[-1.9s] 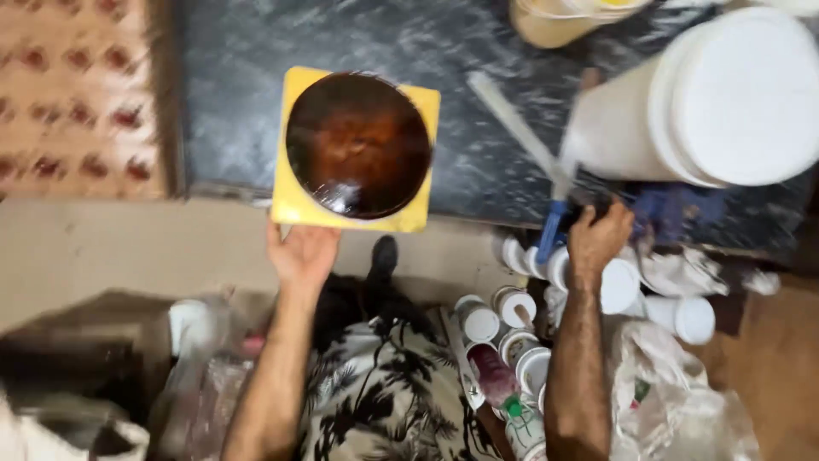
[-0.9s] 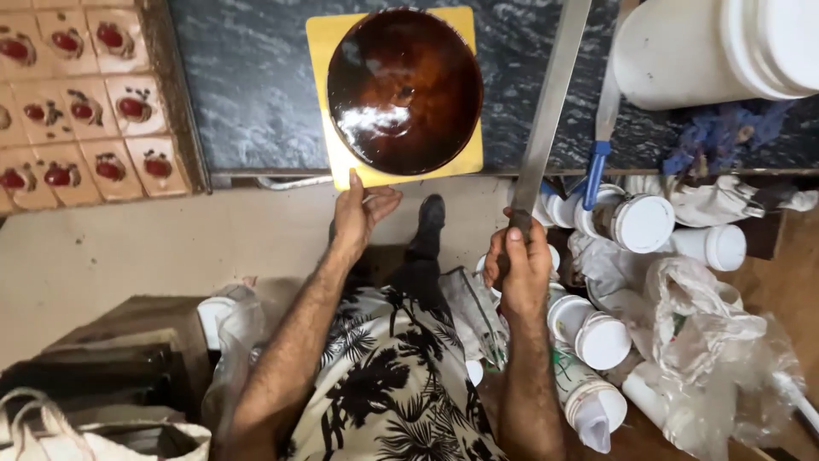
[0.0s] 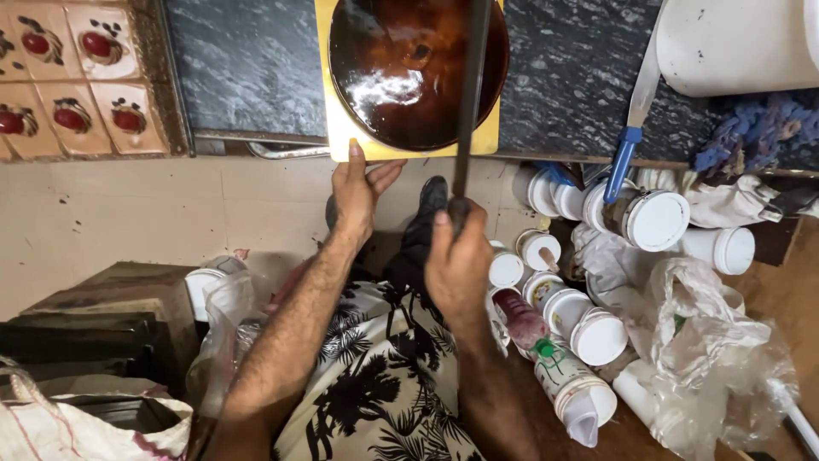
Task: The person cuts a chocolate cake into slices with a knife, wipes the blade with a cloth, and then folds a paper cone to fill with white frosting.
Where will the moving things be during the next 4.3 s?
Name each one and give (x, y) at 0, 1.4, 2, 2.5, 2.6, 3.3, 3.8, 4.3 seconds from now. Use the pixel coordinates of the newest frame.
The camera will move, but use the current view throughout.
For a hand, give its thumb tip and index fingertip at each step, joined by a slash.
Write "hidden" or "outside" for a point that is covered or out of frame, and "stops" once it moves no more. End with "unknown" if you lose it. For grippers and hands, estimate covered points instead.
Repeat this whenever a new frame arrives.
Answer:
round chocolate-glazed cake on a gold board: (417, 59) (416, 70) (416, 69) (415, 71) stops
long steel knife with a dark handle: (470, 96) (430, 104) stops
right hand: (445, 214)/(457, 205) (415, 203)/(434, 193) stops

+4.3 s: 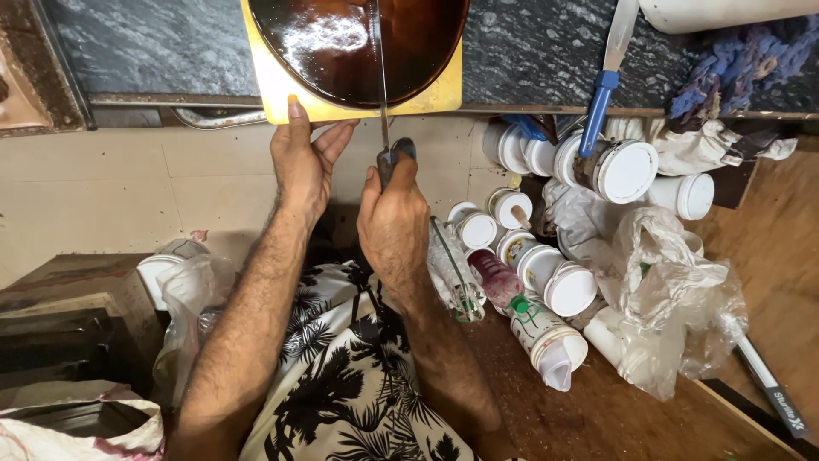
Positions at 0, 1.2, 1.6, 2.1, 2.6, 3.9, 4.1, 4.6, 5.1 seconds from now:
round chocolate-glazed cake on a gold board: (358, 17) (356, 20) (357, 22) (355, 23) (356, 31) (356, 57) (356, 43) outside (330, 0)
long steel knife with a dark handle: (380, 58) (381, 56) (381, 60) (380, 64) (379, 60) (386, 183) (420, 272) (561, 270) (608, 189)
left hand: (290, 102)/(321, 96) (293, 101)/(320, 95) (294, 100)/(319, 93) (293, 101)/(318, 95) (294, 100)/(319, 94) (292, 106)/(319, 105) (318, 130)/(327, 112) (446, 139)/(422, 110) (412, 138)/(385, 122)
right hand: (375, 172)/(394, 158) (371, 165)/(397, 150) (375, 167)/(398, 152) (376, 166)/(406, 142) (376, 162)/(396, 157) (400, 313)/(410, 313) (434, 367)/(443, 363) (503, 372)/(508, 363) (532, 319)/(532, 318)

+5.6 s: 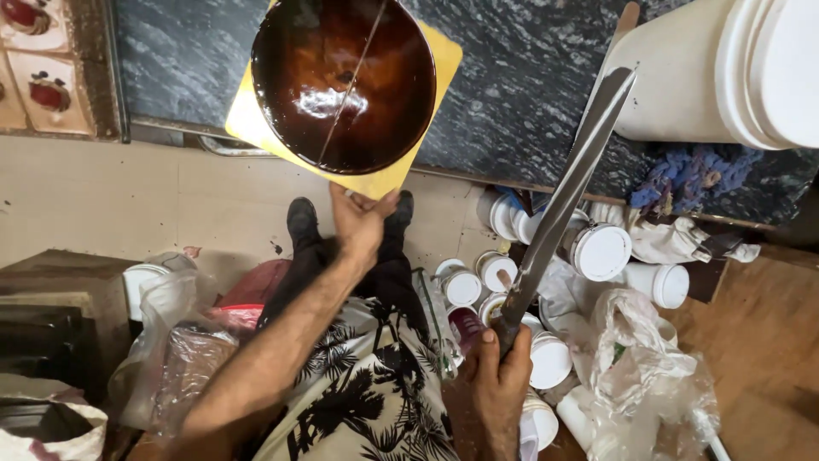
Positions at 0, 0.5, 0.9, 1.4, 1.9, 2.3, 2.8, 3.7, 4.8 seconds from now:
round chocolate-glazed cake on a gold board: (343, 82) (356, 80) (360, 76) (362, 74) (362, 75) (362, 76) (359, 75) (356, 83) (353, 89)
long steel knife with a dark handle: (563, 207) (548, 167) (420, 108) (368, 102) (366, 103) (366, 102) (366, 104) (367, 118) (364, 127)
left hand: (395, 197)/(358, 171) (281, 171)/(281, 161) (295, 163)/(305, 152) (291, 154)/(300, 144) stops
right hand: (489, 329)/(489, 332) (482, 300)/(486, 301) (390, 234)/(404, 232) (349, 201)/(365, 205) (347, 196)/(363, 199) (346, 195)/(362, 196) (347, 195)/(364, 197) (351, 212)/(369, 218) (351, 212)/(370, 218)

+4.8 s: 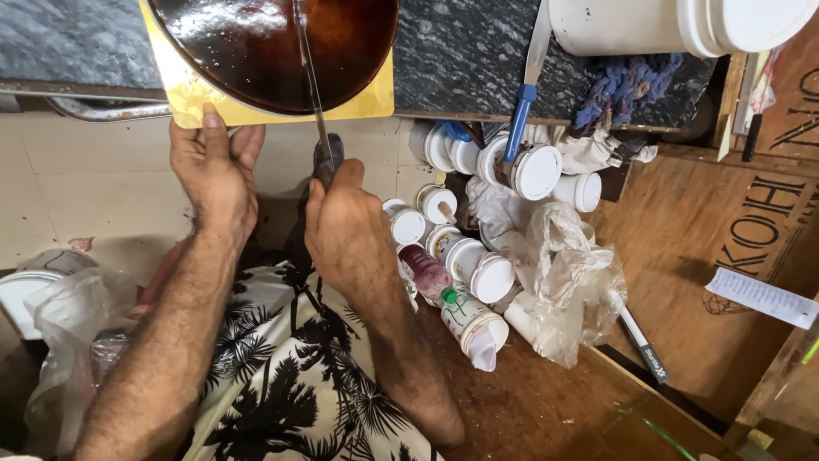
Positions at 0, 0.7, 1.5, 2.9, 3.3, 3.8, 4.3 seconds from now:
round chocolate-glazed cake on a gold board: (273, 17) (279, 31) (278, 47) (278, 49) (279, 55) (263, 11) outside
long steel knife with a dark handle: (311, 70) (309, 72) (310, 99) (307, 118) (312, 167) (394, 279) (517, 181)
left hand: (208, 115)/(209, 100) (209, 114)/(212, 102) (208, 115)/(209, 102) (210, 115)/(214, 103) (212, 114)/(210, 99) (173, 109)/(179, 105) (368, 132)/(358, 118)
right hand: (314, 181)/(337, 185) (308, 170)/(332, 170) (313, 197)/(334, 196) (306, 216)/(330, 208) (316, 278)/(332, 278) (394, 378)/(403, 371) (443, 312)/(445, 314)

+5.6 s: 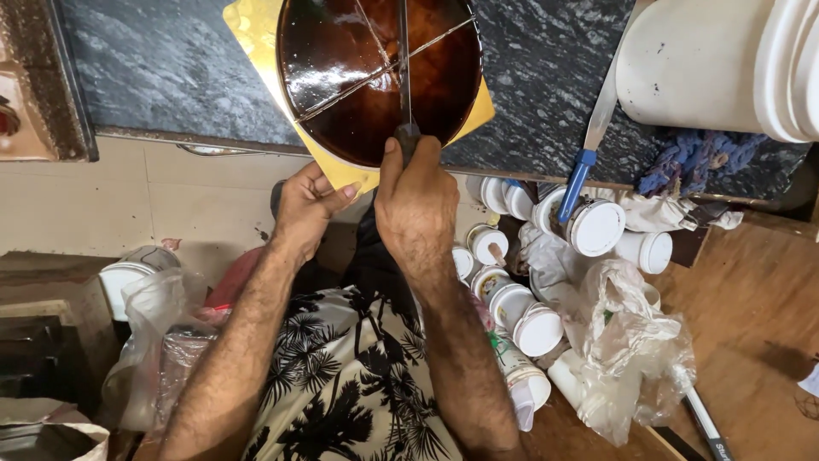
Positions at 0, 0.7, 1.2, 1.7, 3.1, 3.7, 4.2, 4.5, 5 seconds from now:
round chocolate-glazed cake on a gold board: (380, 69) (379, 71) (378, 70) (375, 71) (372, 84) (372, 94) (372, 108) (372, 111) (374, 122)
long steel knife with a dark handle: (404, 54) (401, 56) (398, 56) (398, 69) (395, 110) (391, 126) (391, 155) (388, 146) (388, 168)
right hand: (389, 144)/(405, 156) (387, 143)/(403, 155) (381, 144)/(398, 156) (380, 147)/(400, 157) (381, 191)/(402, 200) (376, 202)/(402, 209) (376, 234)/(399, 241) (375, 217)/(399, 220) (373, 244)/(396, 250)

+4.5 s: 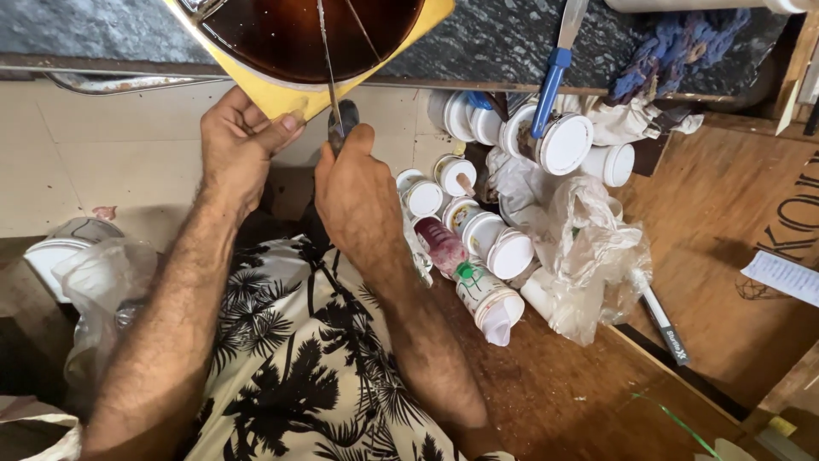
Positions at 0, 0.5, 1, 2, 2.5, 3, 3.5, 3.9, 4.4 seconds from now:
round chocolate-glazed cake on a gold board: (301, 10) (306, 25) (304, 17) (304, 29) (303, 38) outside outside outside outside
long steel knife with a dark handle: (326, 54) (331, 84) (327, 61) (327, 114) (340, 178) (497, 201) outside outside outside
left hand: (292, 118)/(282, 83) (292, 118)/(283, 82) (293, 120)/(284, 85) (293, 119)/(282, 81) (296, 120)/(285, 84) (357, 130)/(332, 97) (373, 104)/(364, 87) (365, 109)/(356, 99) (362, 107)/(356, 92)
right hand: (324, 148)/(353, 150) (327, 182)/(355, 186) (314, 148)/(341, 151) (327, 216)/(351, 216) (355, 299)/(370, 295) (441, 317)/(449, 316) (377, 115)/(400, 118) (347, 62)/(373, 72) (338, 55)/(366, 64)

